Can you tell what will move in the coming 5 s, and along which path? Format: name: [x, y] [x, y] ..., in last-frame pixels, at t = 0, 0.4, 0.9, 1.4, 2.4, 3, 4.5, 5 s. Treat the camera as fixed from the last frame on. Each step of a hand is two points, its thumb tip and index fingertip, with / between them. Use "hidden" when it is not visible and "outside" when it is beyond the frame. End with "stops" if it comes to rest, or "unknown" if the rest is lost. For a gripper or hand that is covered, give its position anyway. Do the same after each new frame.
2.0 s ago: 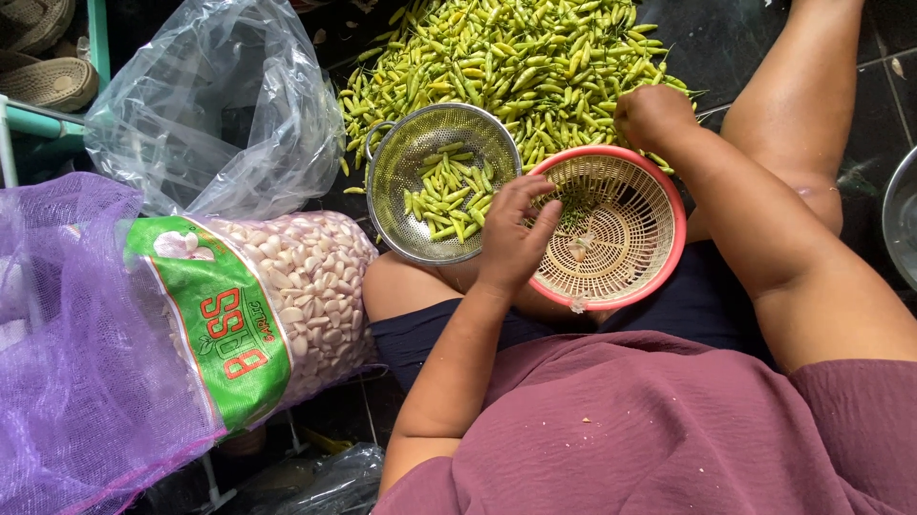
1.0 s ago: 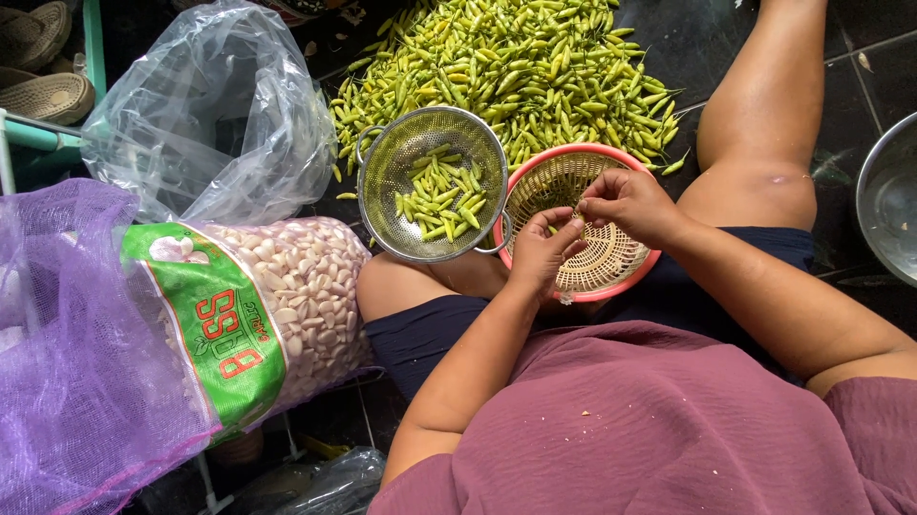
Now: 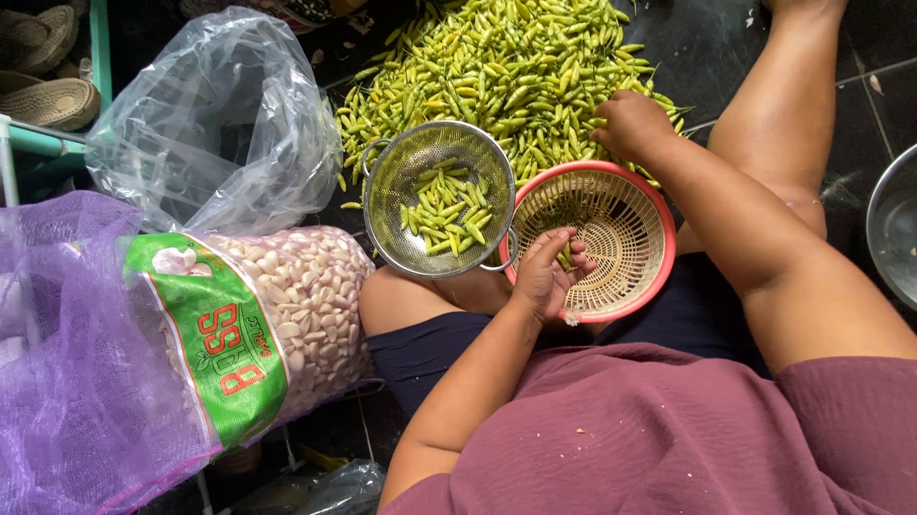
green chili pepper: hidden [587, 139] [559, 226] [565, 234] hidden hidden hidden hidden
few green chili peppers: hidden hidden hidden hidden hidden [592, 250] [560, 241] [569, 243]
left hand: [562, 235]/[570, 230] [561, 227]/[566, 219] [557, 227]/[556, 224] [568, 234]/[562, 233] [593, 266]/[591, 237] [595, 261]/[593, 257] [580, 242]/[574, 230] [582, 242]/[584, 235]
right hand: [596, 137]/[603, 124] [591, 146]/[599, 136] [573, 241]/[571, 218] [582, 241]/[582, 238] [541, 102]/[545, 109] [592, 231]/[593, 231] [581, 234]/[580, 220] [591, 219]/[591, 226]

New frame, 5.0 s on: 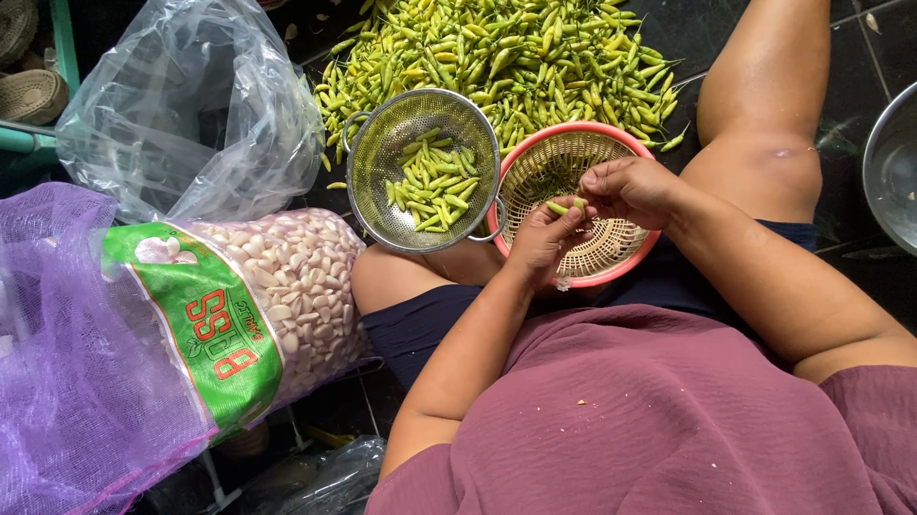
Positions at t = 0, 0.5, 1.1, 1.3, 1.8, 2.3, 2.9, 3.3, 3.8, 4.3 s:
few green chili peppers: hidden hidden hidden hidden [547, 147] [557, 194] [552, 208] [548, 217] hidden hidden
left hand: [575, 205]/[577, 198] [559, 193]/[567, 187] [470, 186]/[448, 164] [475, 185]/[461, 166] [547, 175]/[540, 164] [553, 194]/[554, 183] [551, 193]/[550, 196] [541, 187]/[539, 200] [546, 187]/[542, 197] [541, 195]/[535, 201]
right hand: [583, 181]/[584, 188] [575, 204]/[572, 203] [554, 122]/[553, 118] [529, 104]/[527, 90] [561, 151]/[561, 143] [570, 207]/[568, 201] [564, 209]/[563, 204] [558, 214]/[558, 211] [564, 196]/[574, 196] [546, 231]/[546, 210]

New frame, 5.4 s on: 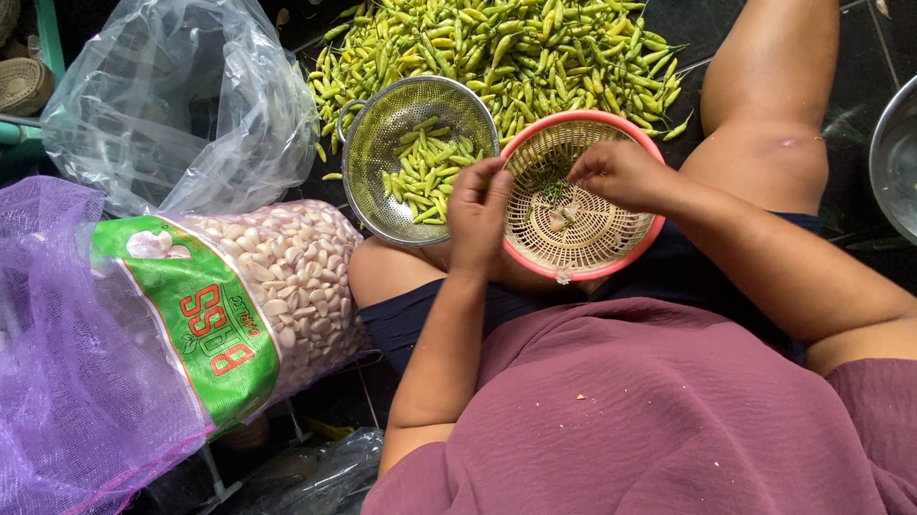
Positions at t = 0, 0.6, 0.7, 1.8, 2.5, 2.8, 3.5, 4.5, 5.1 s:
handful of green chili peppers: hidden hidden hidden [569, 217] [555, 209] [555, 212] [555, 202] [550, 207] [548, 199]
left hand: [508, 176]/[506, 163] [559, 207]/[558, 188] [571, 208]/[573, 189] [550, 177]/[575, 168] [538, 175]/[561, 176] [538, 175]/[560, 175] [576, 193]/[576, 193] [536, 173]/[555, 176] [527, 173]/[545, 170]
right hand: [585, 188]/[572, 180] [556, 84]/[544, 81] [557, 74]/[554, 72] [573, 207]/[577, 204] [576, 189]/[576, 170] [563, 210]/[566, 203] [572, 198]/[564, 177] [588, 176]/[578, 171] [572, 214]/[576, 202]

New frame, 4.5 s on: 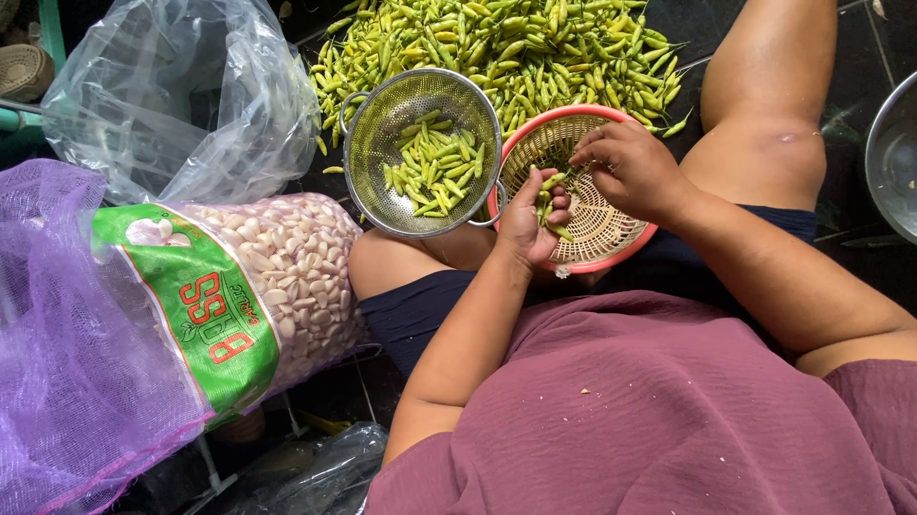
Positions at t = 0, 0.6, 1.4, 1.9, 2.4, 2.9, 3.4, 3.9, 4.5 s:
handful of green chili peppers: [549, 202] [547, 193] [563, 190] [551, 195] [568, 209] [552, 194] [553, 220] [557, 205] hidden
left hand: [535, 167]/[554, 171] [526, 167]/[544, 165] [580, 192]/[581, 185] [521, 169]/[562, 162] [556, 175]/[574, 178] [534, 164]/[555, 164] [552, 178]/[554, 178] [584, 206]/[580, 201] [496, 175]/[481, 154]
right hand: [587, 169]/[577, 165] [571, 208]/[576, 196] [590, 175]/[591, 176] [563, 220]/[550, 219] [571, 184]/[571, 179] [584, 200]/[585, 188] [579, 182]/[574, 171] [591, 180]/[591, 184] [567, 74]/[564, 51]

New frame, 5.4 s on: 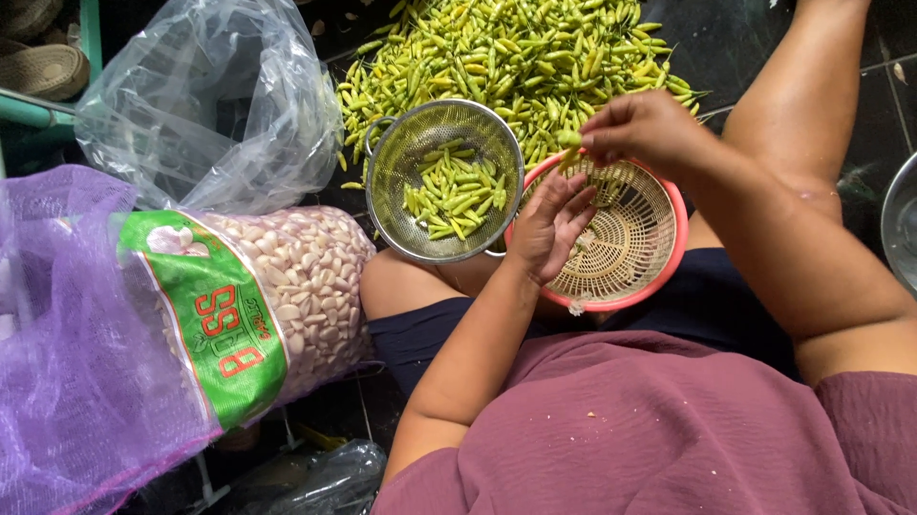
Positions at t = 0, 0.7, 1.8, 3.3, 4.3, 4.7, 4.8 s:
small bunch of green chili peppers: [570, 146] [560, 231] [559, 238] [563, 235] hidden hidden hidden
left hand: [560, 182]/[565, 167] [579, 237]/[563, 195] [559, 215]/[562, 193] [573, 245]/[562, 203] [555, 198]/[543, 175] [570, 219]/[568, 211] [571, 219]/[568, 211]
right hand: [584, 143]/[583, 132] [571, 234]/[569, 226] [568, 231]/[567, 228] [585, 226]/[579, 225] [573, 139]/[566, 125] [586, 220]/[587, 207] [592, 212]/[595, 202]

